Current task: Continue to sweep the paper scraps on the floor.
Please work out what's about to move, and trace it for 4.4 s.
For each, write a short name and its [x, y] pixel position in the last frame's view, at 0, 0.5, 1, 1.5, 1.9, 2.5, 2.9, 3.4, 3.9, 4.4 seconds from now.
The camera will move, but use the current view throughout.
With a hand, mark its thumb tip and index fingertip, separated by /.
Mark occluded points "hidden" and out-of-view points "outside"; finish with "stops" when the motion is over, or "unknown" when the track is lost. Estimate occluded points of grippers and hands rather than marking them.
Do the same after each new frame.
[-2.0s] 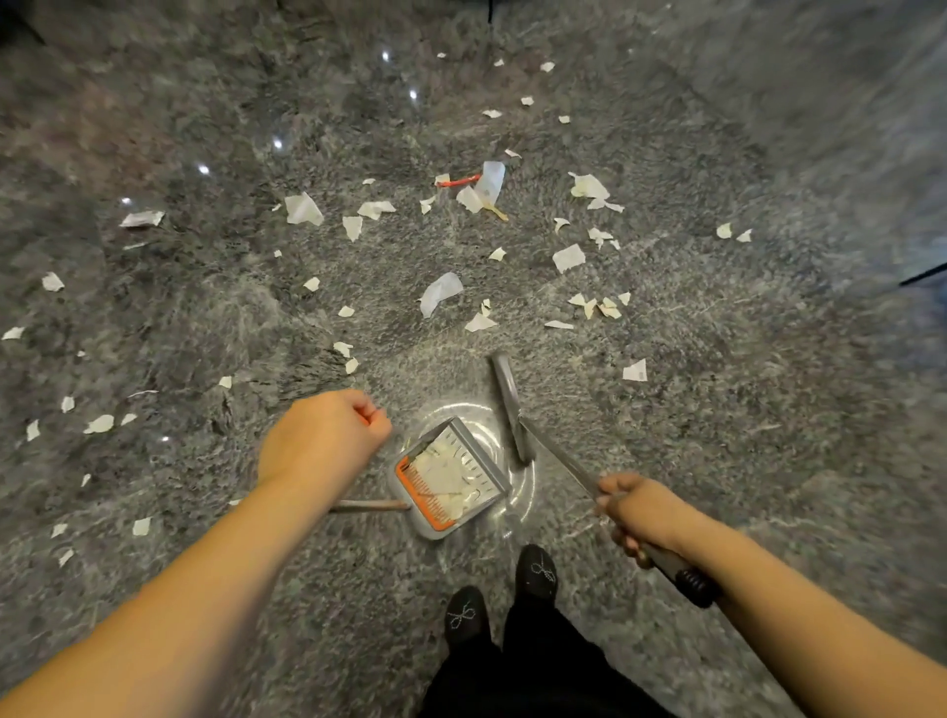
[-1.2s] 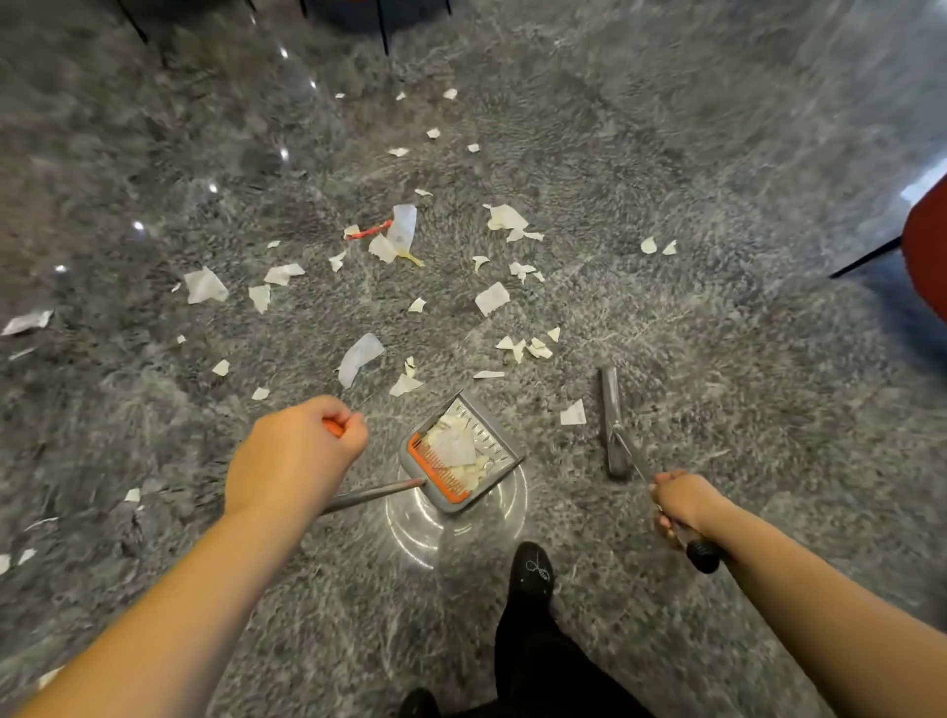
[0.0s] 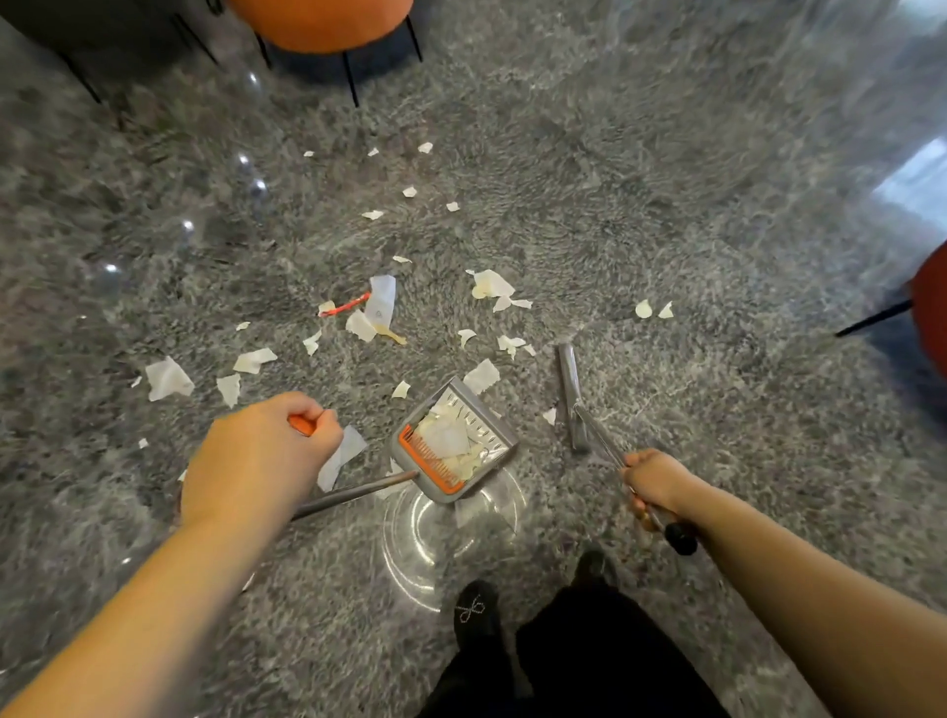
grey and orange long-handled dustpan: [445, 447] [492, 361] [559, 270] [631, 206] [667, 171] [633, 111] [606, 48] outside outside [499, 6]
grey broom with metal handle: [584, 417] [559, 364] [642, 267] [734, 231] [739, 213] [633, 169] [641, 104] [644, 42] [571, 68] [513, 57]
left hand: [325, 412]/[323, 438] [395, 331]/[396, 354] [453, 250]/[459, 266] [533, 178]/[541, 192] [583, 151]/[593, 159] [552, 91]/[559, 100] [531, 30]/[540, 35] outside outside [452, 11]/[467, 4]
right hand: [633, 480]/[624, 483] [625, 405]/[608, 403] [695, 316]/[690, 307] [772, 271]/[765, 274] [786, 234]/[779, 247] [701, 184]/[688, 195] [685, 124]/[675, 133] [683, 56]/[679, 59] [616, 65]/[614, 69] [560, 51]/[554, 61]

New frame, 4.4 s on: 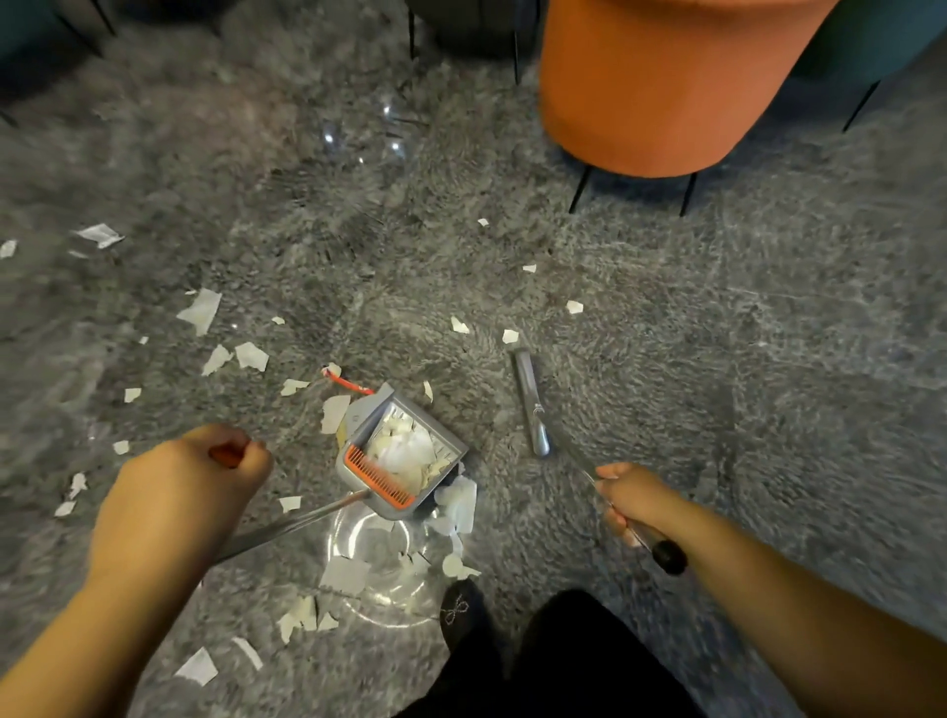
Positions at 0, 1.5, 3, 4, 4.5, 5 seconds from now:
grey and orange long-handled dustpan: [394, 459] [470, 256] [414, 172] [427, 114] [423, 138] [418, 164]
grey broom with metal handle: [546, 423] [596, 243] [526, 171] [492, 126] [483, 158] [475, 189]
left hand: [260, 444]/[259, 466] [358, 264]/[360, 263] [331, 182]/[335, 184] [350, 129]/[358, 125] unknown
right hand: [598, 484]/[593, 477] [638, 263]/[636, 273] [564, 182]/[560, 193] [535, 125]/[531, 133] unknown

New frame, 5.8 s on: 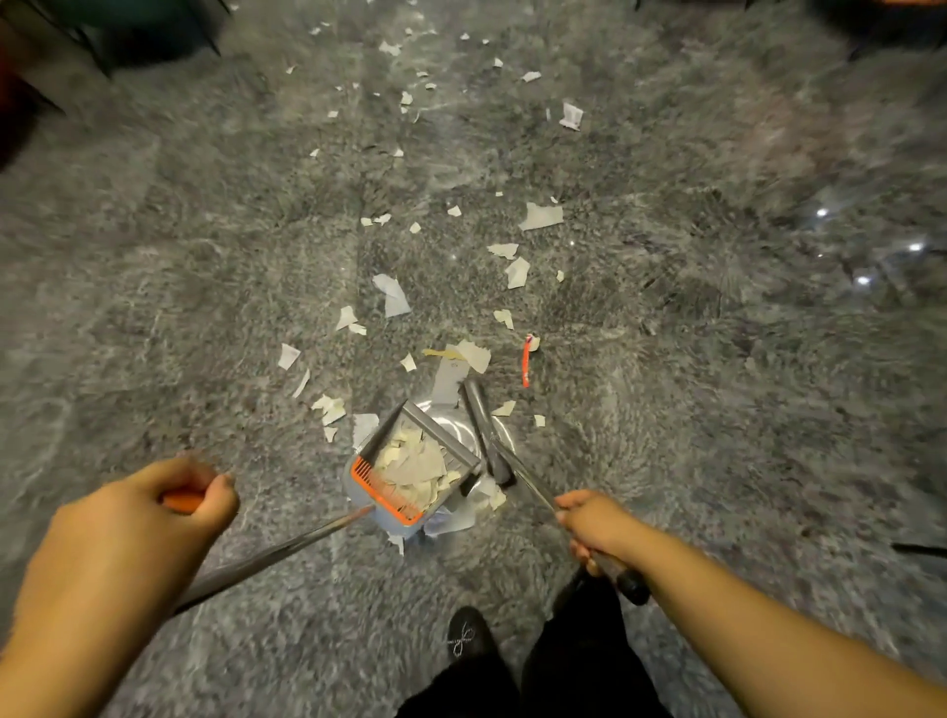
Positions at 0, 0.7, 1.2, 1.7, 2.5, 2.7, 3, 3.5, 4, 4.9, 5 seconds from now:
grey and orange long-handled dustpan: [405, 474] [256, 646] [237, 653] [220, 662] [122, 702] [96, 683] [44, 694] [47, 700] [96, 562] [149, 368] [126, 360]
grey broom with metal handle: [502, 450] [464, 476] [419, 504] [315, 589] [236, 559] [212, 538] [168, 538] [162, 529] [225, 440] [306, 294] [280, 294]
left hand: [223, 479]/[222, 474] [85, 662]/[73, 658] [112, 604]/[98, 630] [91, 621]/[82, 644] outside outside outside outside outside outside outside
right hand: [563, 515]/[550, 507] [535, 517]/[529, 523] [493, 543]/[479, 549] [397, 618]/[399, 612] [341, 559]/[333, 551] [316, 521]/[307, 515] [267, 495]/[265, 494] [244, 469]/[238, 473] [299, 400]/[296, 406] [381, 289]/[376, 295] [358, 289]/[354, 294]

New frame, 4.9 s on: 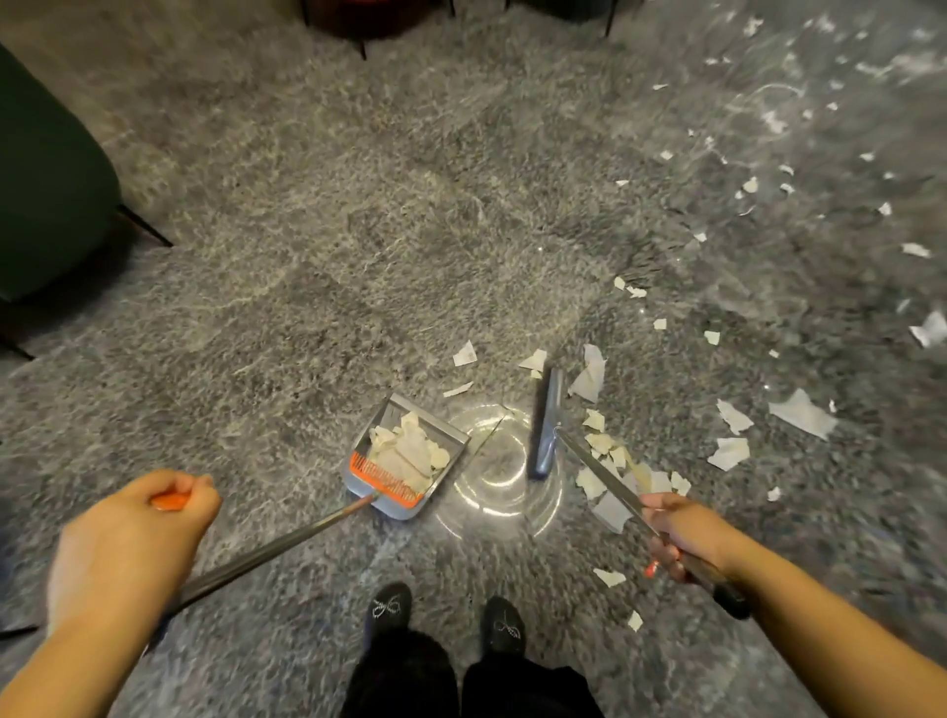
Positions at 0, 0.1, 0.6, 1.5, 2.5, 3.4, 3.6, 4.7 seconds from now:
grey and orange long-handled dustpan: [400, 462] [390, 445] [304, 341] [327, 277] [550, 293] [609, 280] [604, 274] [553, 259]
grey broom with metal handle: [564, 435] [542, 419] [414, 330] [487, 341] [702, 350] [711, 400] [669, 369] [595, 295]
red plastic strip: [651, 569] [651, 569] [651, 569] [651, 569] [651, 569] [638, 530] [627, 472] [563, 405]
left hand: [196, 480]/[196, 485] [192, 453]/[191, 459] [152, 328]/[150, 344] [230, 240]/[217, 255] [556, 219]/[548, 225] [621, 202]/[609, 205] [624, 201]/[611, 205] [569, 188]/[554, 192]
right hand: [647, 512]/[633, 504] [624, 495]/[613, 487] [470, 386]/[465, 381] [540, 400]/[523, 393] [738, 438]/[723, 418] [714, 469]/[698, 456] [664, 442]/[647, 426] [587, 369]/[583, 360]

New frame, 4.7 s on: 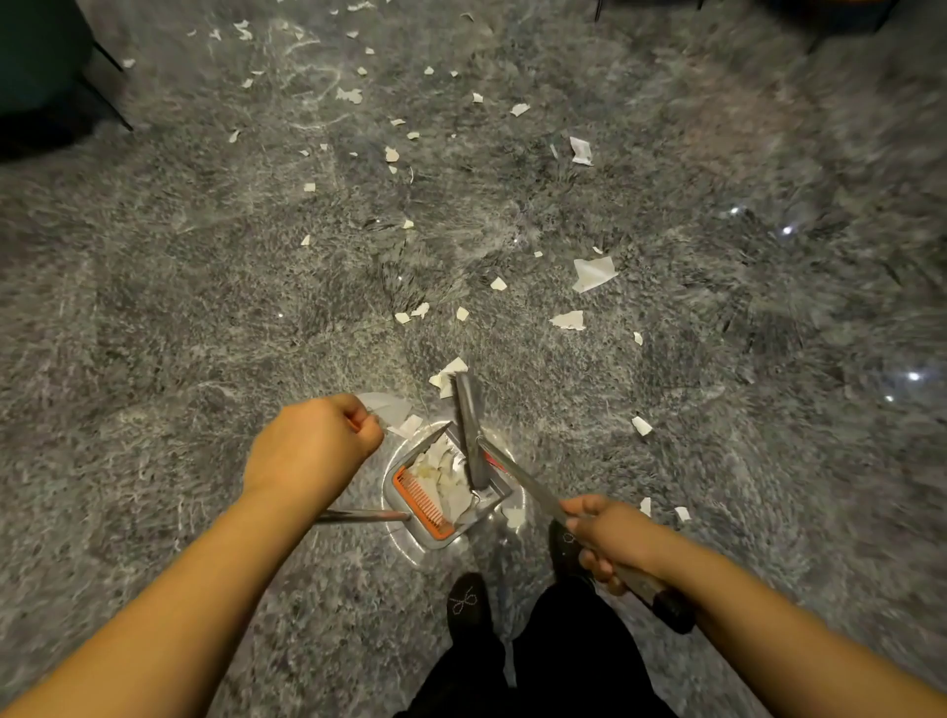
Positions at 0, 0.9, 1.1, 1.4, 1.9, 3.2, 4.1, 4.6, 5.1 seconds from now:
grey and orange long-handled dustpan: [441, 489] [355, 432] [331, 422] [315, 411] [286, 423] [434, 473] outside outside hidden
grey broom with metal handle: [487, 446] [483, 335] [464, 309] [428, 304] [352, 359] [490, 434] outside outside hidden
left hand: [370, 412]/[360, 430] [216, 422]/[213, 439] [201, 401]/[190, 419] [192, 388]/[185, 403] [170, 393]/[171, 408] [326, 445]/[318, 467] outside outside unknown
right hand: [569, 520]/[553, 513] [556, 364]/[543, 363] [532, 324]/[521, 327] [487, 311]/[481, 320] [426, 359]/[418, 366] [574, 522]/[558, 513] outside outside unknown

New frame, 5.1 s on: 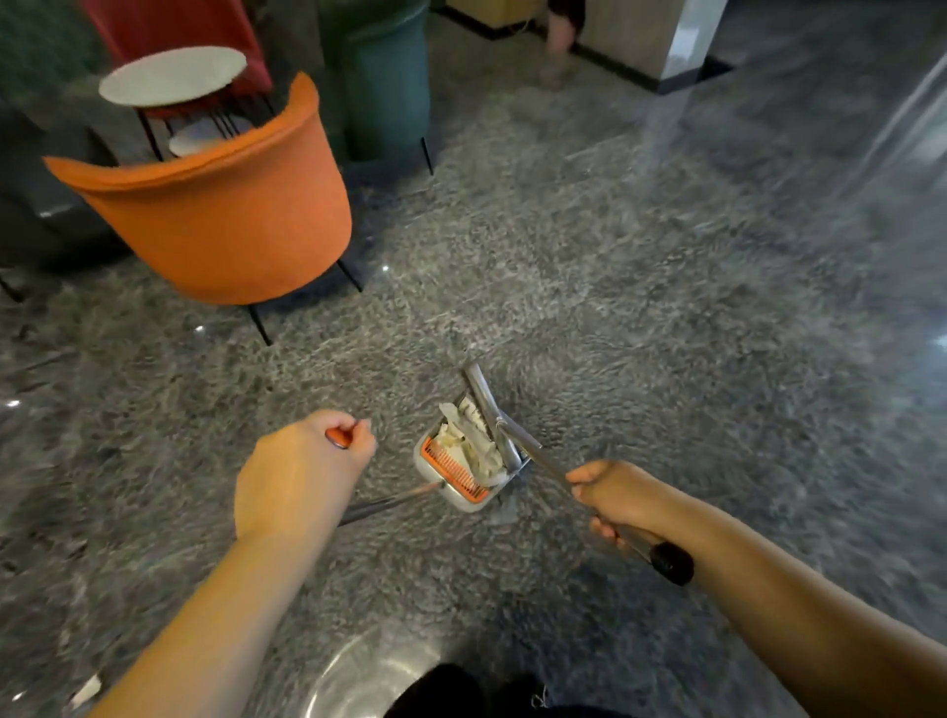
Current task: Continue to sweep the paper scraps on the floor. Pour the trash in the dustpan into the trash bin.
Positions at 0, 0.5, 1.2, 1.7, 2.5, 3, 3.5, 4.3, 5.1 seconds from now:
grey and orange long-handled dustpan: [465, 459] [547, 250] [596, 83] [588, 22] outside outside outside outside outside
grey broom with metal handle: [511, 429] [573, 265] [610, 110] [599, 50] outside outside outside outside outside
left hand: [366, 419]/[361, 450] [495, 211]/[486, 230] [564, 60]/[558, 71] [560, 0]/[555, 11] outside outside outside outside outside
right hand: [577, 484]/[563, 475] [615, 300]/[606, 311] [640, 129]/[636, 138] [624, 62]/[622, 70] outside/[613, 7] outside outside outside outside

